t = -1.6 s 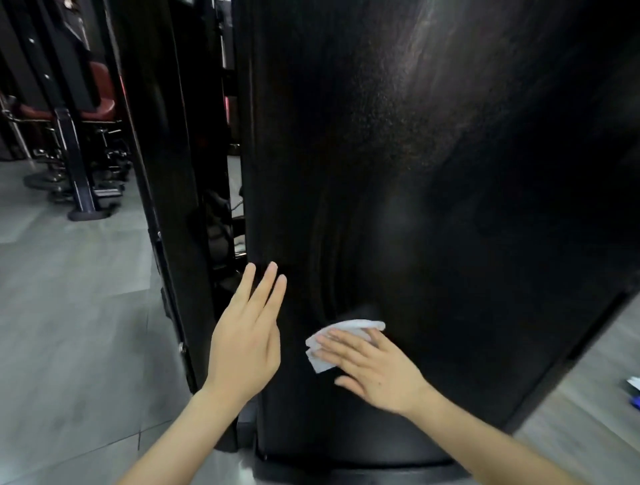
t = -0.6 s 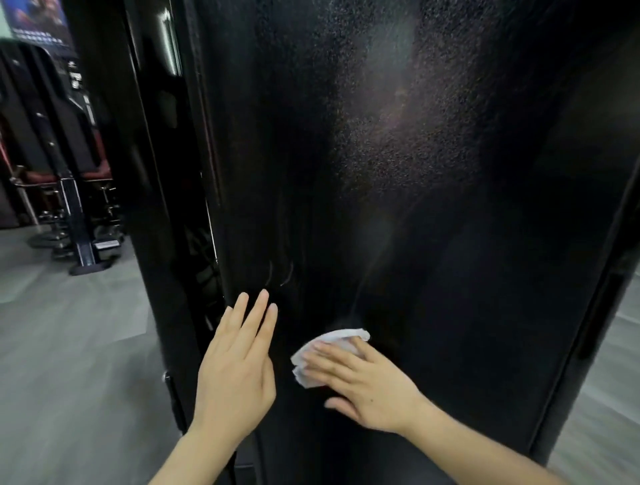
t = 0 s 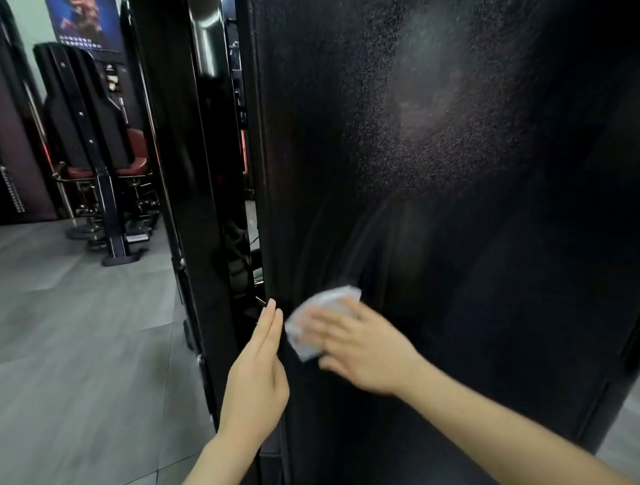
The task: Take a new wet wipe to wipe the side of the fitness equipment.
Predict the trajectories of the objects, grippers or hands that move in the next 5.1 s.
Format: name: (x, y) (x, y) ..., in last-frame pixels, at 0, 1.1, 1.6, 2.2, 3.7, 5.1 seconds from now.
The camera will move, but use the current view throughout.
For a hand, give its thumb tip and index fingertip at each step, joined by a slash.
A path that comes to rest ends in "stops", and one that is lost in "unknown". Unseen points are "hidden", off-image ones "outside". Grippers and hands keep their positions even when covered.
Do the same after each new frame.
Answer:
white wet wipe: (318, 318) (466, 332) (473, 343) (521, 228) (297, 290) (575, 286)
left hand: (274, 359)/(279, 306) (439, 339)/(429, 309) (454, 329)/(453, 310) (378, 318)/(397, 302) (270, 361)/(255, 302) (456, 286)/(492, 260)
right hand: (323, 352)/(306, 319) (474, 337)/(471, 305) (473, 337)/(463, 312) (516, 262)/(523, 229) (300, 328)/(290, 284) (556, 308)/(585, 280)

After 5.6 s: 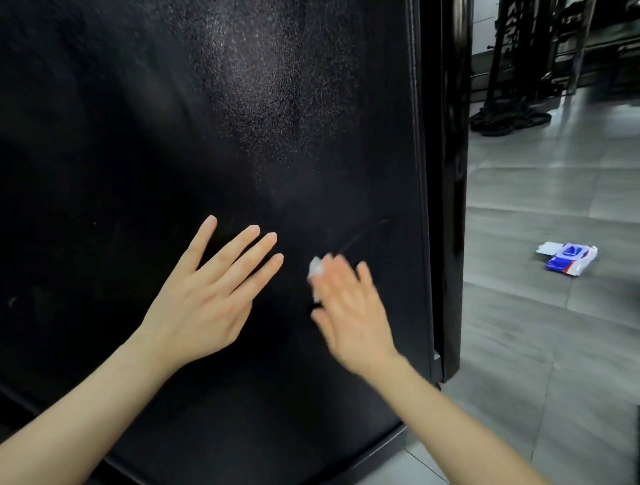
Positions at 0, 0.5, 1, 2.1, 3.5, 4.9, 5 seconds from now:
white wet wipe: (318, 274) (408, 191) (423, 313) (337, 302) (184, 380) (234, 474) (240, 468)
left hand: (246, 282)/(273, 247) (256, 277)/(282, 242) (283, 270)/(303, 237) (230, 437)/(240, 385) outside/(120, 476) outside/(134, 479) outside
right hand: (318, 304)/(316, 259) (377, 216)/(412, 179) (402, 321)/(432, 304) (311, 338)/(333, 297) (188, 409)/(157, 385) (276, 465)/(234, 467) (271, 462)/(239, 463)

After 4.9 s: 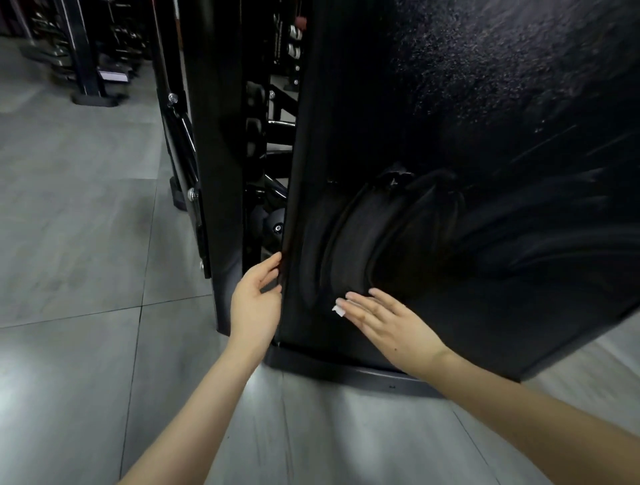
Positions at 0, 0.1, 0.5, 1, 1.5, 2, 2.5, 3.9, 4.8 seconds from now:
white wet wipe: (341, 310) (356, 308) (428, 330) (502, 211) (477, 198) (477, 177) (386, 245) (625, 205) (592, 302)
left hand: (274, 292)/(280, 250) (274, 299)/(282, 263) (407, 324)/(411, 308) (385, 271)/(395, 270) (361, 269)/(374, 261) (344, 263)/(355, 252) (302, 269)/(286, 199) (368, 233)/(420, 163) (581, 241)/(613, 230)
right hand: (380, 329)/(347, 304) (389, 322)/(358, 303) (423, 325)/(415, 327) (524, 207)/(518, 201) (476, 239)/(472, 200) (426, 213)/(455, 160) (376, 281)/(365, 244) (586, 215)/(605, 201) (564, 299)/(579, 290)

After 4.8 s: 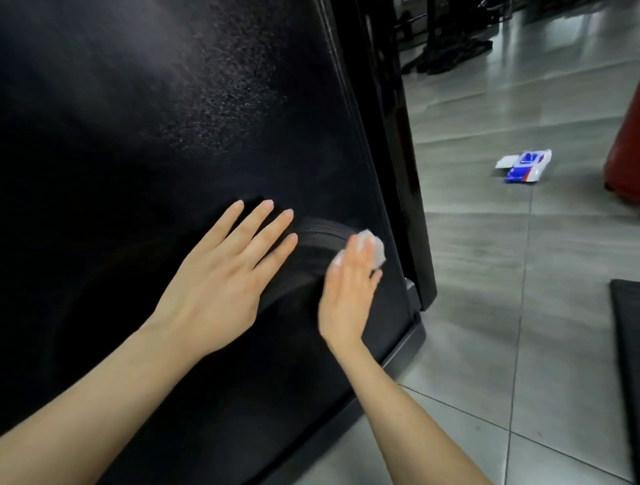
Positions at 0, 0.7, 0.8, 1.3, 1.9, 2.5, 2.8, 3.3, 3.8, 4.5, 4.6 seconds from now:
white wet wipe: (364, 250) (406, 327) (404, 326) (398, 325) (349, 381) (238, 473) (250, 435) (216, 410) (253, 435) (184, 469) (191, 471)
left hand: (255, 268)/(282, 227) (305, 299)/(327, 264) (300, 310)/(322, 274) (231, 419)/(257, 366) outside outside outside outside outside outside outside
right hand: (344, 267)/(353, 246) (393, 315)/(413, 310) unknown

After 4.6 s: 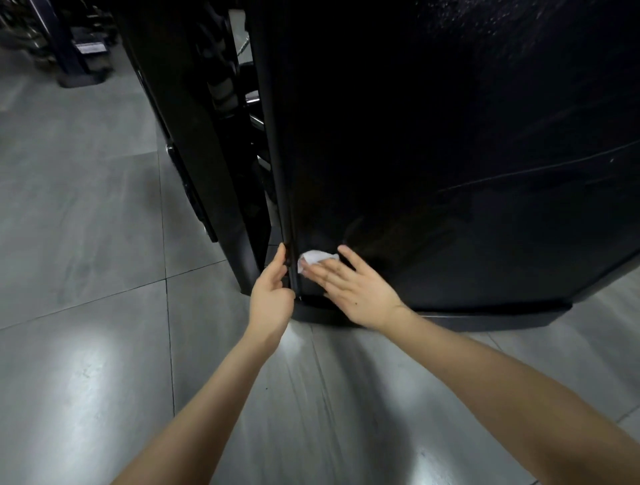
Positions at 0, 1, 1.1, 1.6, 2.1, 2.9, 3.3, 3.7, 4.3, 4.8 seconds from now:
white wet wipe: (316, 260) (508, 220) (494, 242) (537, 259) (592, 174) (590, 297) (548, 285) (573, 277) (605, 307) outside
left hand: (287, 296)/(282, 244) (407, 268)/(451, 237) (412, 259)/(462, 229) (479, 245)/(523, 224) (454, 249)/(487, 228) (504, 225)/(537, 203) (510, 248)/(534, 226) (518, 297)/(549, 278) (603, 302)/(610, 287) (561, 242)/(599, 228)
right hand: (327, 292)/(305, 266) (493, 250)/(492, 214) (474, 275)/(477, 241) (498, 269)/(519, 245) (544, 194)/(564, 158) (581, 268)/(566, 266) (540, 293)/(544, 283) (548, 279)/(562, 295) (610, 300)/(602, 291) outside

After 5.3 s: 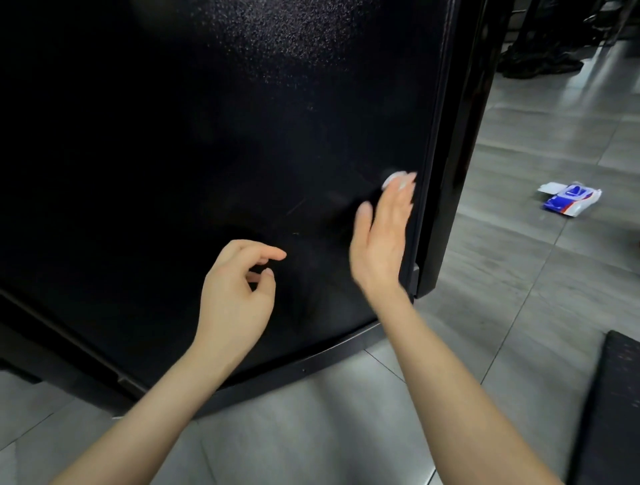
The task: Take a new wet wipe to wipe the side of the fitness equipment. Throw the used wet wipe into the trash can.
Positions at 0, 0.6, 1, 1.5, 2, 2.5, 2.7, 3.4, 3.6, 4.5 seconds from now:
white wet wipe: (396, 181) (407, 270) (403, 291) (297, 354) (167, 403) (187, 393) (125, 403) (177, 368) (270, 316) hidden
left hand: (267, 269)/(289, 255) (254, 283)/(275, 271) (239, 331)/(262, 314) (142, 395)/(168, 372) (101, 459)/(111, 438) (181, 402)/(181, 386) (122, 417)/(125, 398) (169, 355)/(182, 356) (271, 323)/(278, 310) unknown
right hand: (364, 205)/(393, 175) (388, 262)/(405, 263) (392, 280)/(394, 282) (275, 371)/(300, 347) (162, 434)/(172, 389) (184, 395)/(174, 387) (124, 410)/(117, 401) (172, 369)/(168, 359) (264, 320)/(268, 297) unknown

